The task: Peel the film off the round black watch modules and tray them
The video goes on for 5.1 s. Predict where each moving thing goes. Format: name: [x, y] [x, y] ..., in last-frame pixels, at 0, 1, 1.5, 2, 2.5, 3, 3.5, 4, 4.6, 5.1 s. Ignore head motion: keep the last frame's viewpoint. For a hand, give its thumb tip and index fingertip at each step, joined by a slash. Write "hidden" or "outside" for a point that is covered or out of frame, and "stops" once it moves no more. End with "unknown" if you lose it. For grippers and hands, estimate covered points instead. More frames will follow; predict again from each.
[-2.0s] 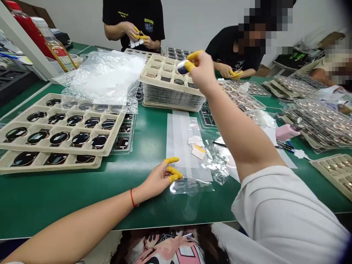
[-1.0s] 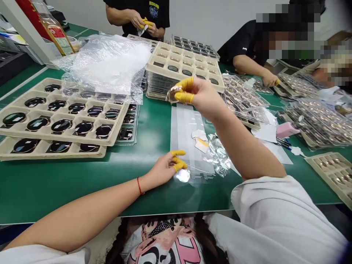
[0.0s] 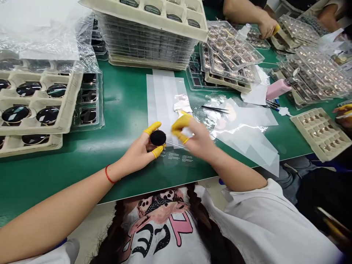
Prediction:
round black watch module: [158, 138] [154, 137] [153, 136] [142, 123] [146, 127] [147, 126] [148, 127] [151, 129] [162, 141] [161, 141]
small white wiping cloth: [181, 106] [151, 133] [152, 129] [167, 119] stops
left hand: [163, 148]/[161, 124] [161, 144]/[156, 127] [162, 144]/[156, 126] [154, 131]/[140, 113] [156, 138]/[146, 116] [157, 136]/[147, 115] [159, 137]/[149, 117] [161, 140]/[152, 119] [167, 151]/[164, 132] [166, 151]/[163, 132]
right hand: [176, 130]/[175, 130] [157, 133]/[150, 135] [155, 130]/[153, 129] [180, 118]/[176, 112] [178, 126]/[174, 118] [183, 121]/[185, 122] [184, 119]/[184, 120] [186, 116]/[188, 119] [165, 135]/[167, 137] [165, 135]/[166, 135]

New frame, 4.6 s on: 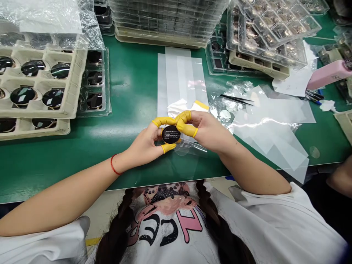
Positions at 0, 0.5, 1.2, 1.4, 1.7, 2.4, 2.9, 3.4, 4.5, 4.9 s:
yellow and white scraper card: [200, 107] [200, 107] [200, 107] [200, 107] [200, 107] [200, 107] [199, 108] [172, 127] [169, 142] [176, 138]
right hand: [175, 127]/[178, 129] [175, 128]/[177, 128] [177, 128]/[178, 129] [178, 127]/[178, 128] [178, 128]/[178, 128] [178, 128]/[178, 129] [195, 113]/[203, 103] [174, 132]/[172, 129] [180, 137]/[173, 141] [180, 140]/[174, 139]

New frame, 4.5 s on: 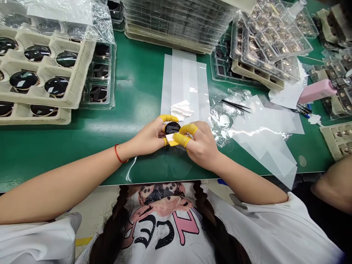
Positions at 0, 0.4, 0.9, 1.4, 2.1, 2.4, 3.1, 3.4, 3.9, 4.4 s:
round black watch module: [172, 129] [174, 128] [174, 128] [173, 128] [175, 128] [174, 128] [177, 130] [179, 129] [182, 132] [175, 129]
yellow and white scraper card: [172, 139] [180, 136] [176, 134] [176, 130] [182, 119] [174, 136] [217, 106] [193, 110] [190, 111] [190, 111]
right hand: [183, 136]/[175, 139] [183, 139]/[178, 137] [179, 138]/[175, 133] [177, 133]/[176, 131] [186, 123]/[177, 119] [185, 134]/[176, 137] [215, 107]/[213, 102] [189, 110]/[190, 108] [165, 137]/[169, 125] unknown

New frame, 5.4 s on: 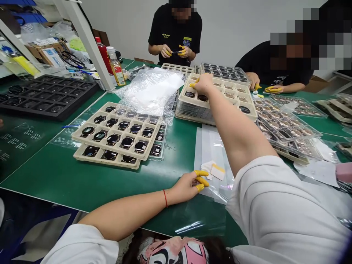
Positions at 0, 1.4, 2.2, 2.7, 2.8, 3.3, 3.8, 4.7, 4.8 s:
round black watch module: hidden [204, 185] [202, 185] [202, 183] [200, 184] [204, 183] [203, 180] [199, 173] [200, 173]
small white wiping cloth: [207, 166] [207, 166] [198, 180] [201, 178] [199, 181] [206, 181] [210, 184] [216, 165] [216, 165]
left hand: [205, 189]/[208, 176] [213, 199]/[208, 178] [208, 193]/[203, 177] [209, 192]/[204, 175] [208, 193]/[204, 176] [210, 194]/[206, 176] [211, 193]/[205, 174] [208, 183]/[198, 165] [208, 184]/[199, 166]
right hand: [190, 84]/[195, 82] [241, 166]/[242, 164] [203, 182]/[195, 182] [206, 183]/[197, 182] [204, 186]/[196, 184] [211, 185]/[204, 182] [217, 187]/[210, 187] [224, 169]/[220, 162] [222, 172]/[219, 169]

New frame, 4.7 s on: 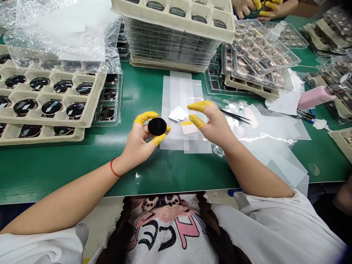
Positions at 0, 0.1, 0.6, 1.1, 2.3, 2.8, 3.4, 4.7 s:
round black watch module: [157, 127] [157, 127] [155, 124] [154, 123] [156, 127] [159, 130] [156, 125] [170, 141]
left hand: [168, 137]/[156, 118] [167, 137]/[156, 119] [166, 134]/[153, 116] [167, 133]/[153, 115] [167, 137]/[153, 119] [169, 140]/[159, 123] [167, 135]/[155, 116] [176, 151]/[173, 132]
right hand: [189, 117]/[185, 110] [187, 121]/[184, 119] [177, 140]/[176, 131] [232, 95]/[233, 95] [182, 136]/[182, 138] [187, 130]/[187, 131] [210, 119]/[213, 119] [171, 135]/[176, 136]

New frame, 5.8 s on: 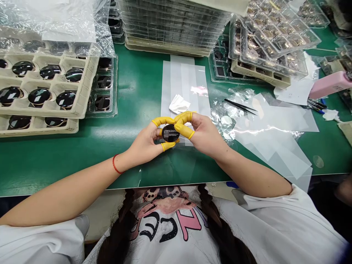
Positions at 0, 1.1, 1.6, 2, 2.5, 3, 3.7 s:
yellow and white scraper card: hidden [189, 111] [173, 123] [176, 118] [172, 140] [188, 122] hidden
right hand: [170, 127]/[177, 128] [189, 117]/[190, 114] [177, 126]/[175, 127] [181, 122]/[174, 122] [182, 136]/[174, 138] [193, 125]/[186, 123] [205, 114]/[203, 113]

